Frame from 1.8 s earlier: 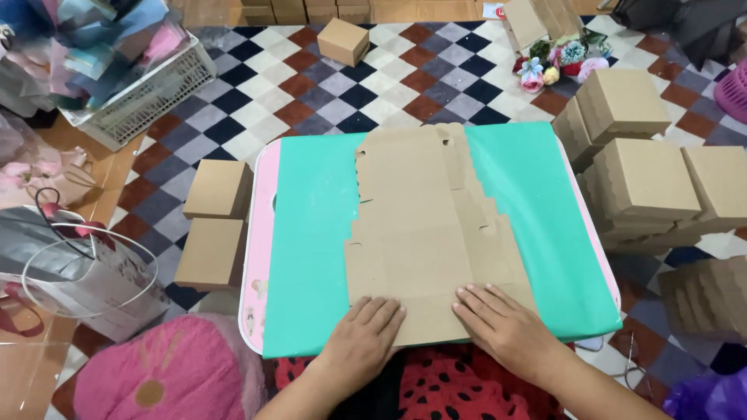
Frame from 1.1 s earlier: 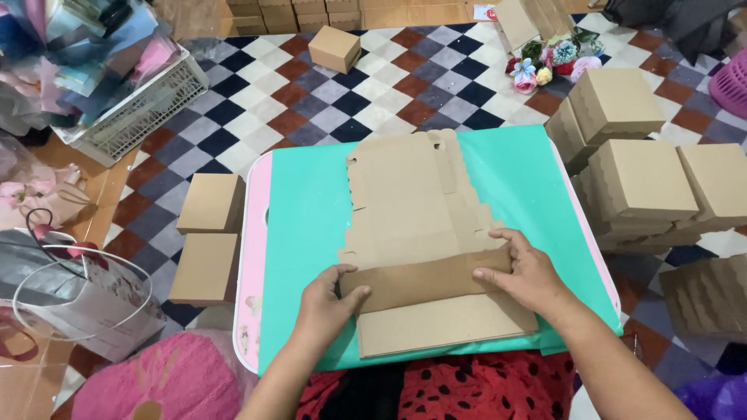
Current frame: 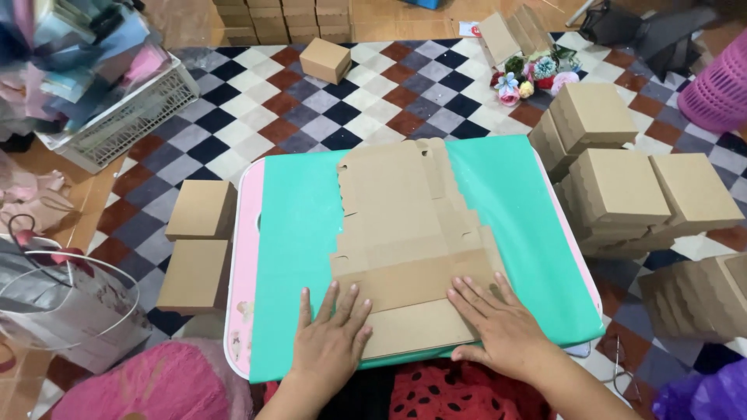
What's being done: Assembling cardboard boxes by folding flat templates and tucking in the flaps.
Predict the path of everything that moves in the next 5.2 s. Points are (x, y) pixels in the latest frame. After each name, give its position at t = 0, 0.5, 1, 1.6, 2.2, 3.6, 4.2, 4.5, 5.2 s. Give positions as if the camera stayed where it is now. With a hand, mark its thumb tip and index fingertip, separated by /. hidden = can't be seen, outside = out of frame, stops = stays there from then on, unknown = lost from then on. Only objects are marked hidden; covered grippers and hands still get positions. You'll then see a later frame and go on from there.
flat brown cardboard box template: (403, 233) (393, 208) (393, 244) (358, 262) (401, 278) (427, 273) (401, 266) (406, 261) (410, 265)
left hand: (370, 330)/(369, 301) (337, 286)/(309, 255) (345, 335)/(354, 323) (330, 344)/(339, 336) (353, 365)/(356, 349) (353, 305)/(334, 267) (360, 302)/(355, 271) (415, 349)/(395, 298) (356, 298)/(304, 258)
right hand: (449, 356)/(449, 291) (483, 263)/(489, 232) (525, 302)/(517, 300) (484, 276)/(474, 270) (492, 352)/(501, 289) (481, 300)/(495, 272) (453, 281)/(452, 250) (406, 373)/(404, 301) (472, 280)/(494, 231)

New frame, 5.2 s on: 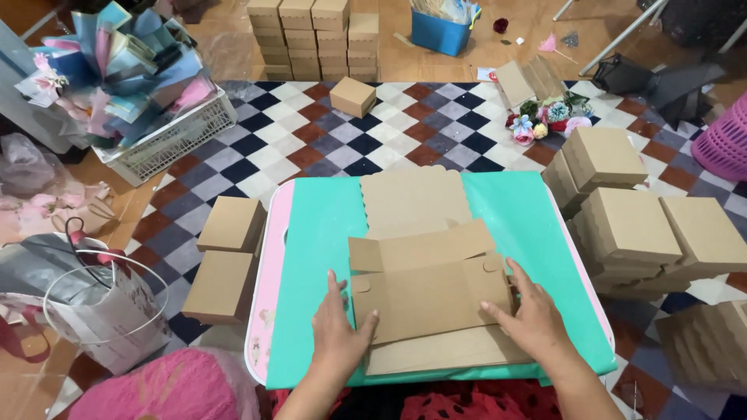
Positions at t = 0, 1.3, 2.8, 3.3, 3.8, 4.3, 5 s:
flat brown cardboard box template: (427, 286) (446, 340) (406, 257) (410, 254) (441, 228) (390, 247) (403, 252)
left hand: (374, 314)/(327, 273) (398, 350)/(406, 332) (407, 349)/(400, 319) (375, 327)/(366, 322) (397, 331)/(368, 293) (373, 299)/(385, 292) (383, 338)/(390, 336)
right hand: (487, 305)/(509, 259) (540, 352)/(532, 322) (439, 358)/(442, 302) (416, 343)/(416, 307) (497, 292)/(493, 290) (478, 315)/(492, 290) (457, 336)/(449, 329)

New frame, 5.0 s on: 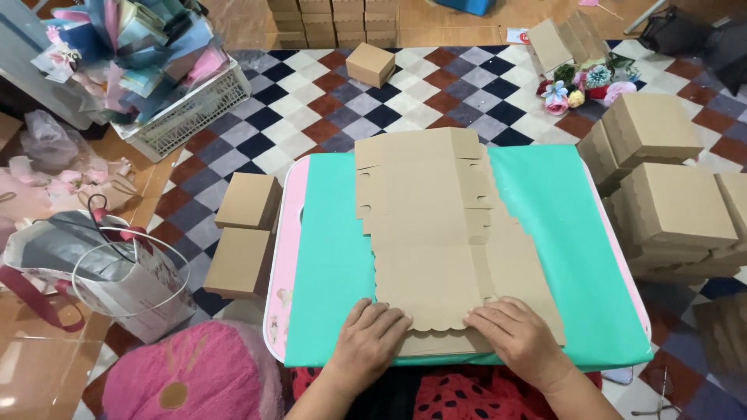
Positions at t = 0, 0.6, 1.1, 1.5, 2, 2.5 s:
flat brown cardboard box template: (423, 233) (423, 226) (415, 223) (414, 223) (415, 220) (420, 213)
left hand: (400, 322)/(407, 320) (401, 310)/(405, 309) (399, 315)/(408, 309) (401, 318)/(406, 310) (393, 323)/(410, 308) (399, 307)/(413, 285)
right hand: (477, 321)/(470, 314) (464, 308)/(449, 297) (471, 317)/(443, 318) (422, 361)/(425, 310) (477, 334)/(473, 310) (438, 285)/(426, 276)

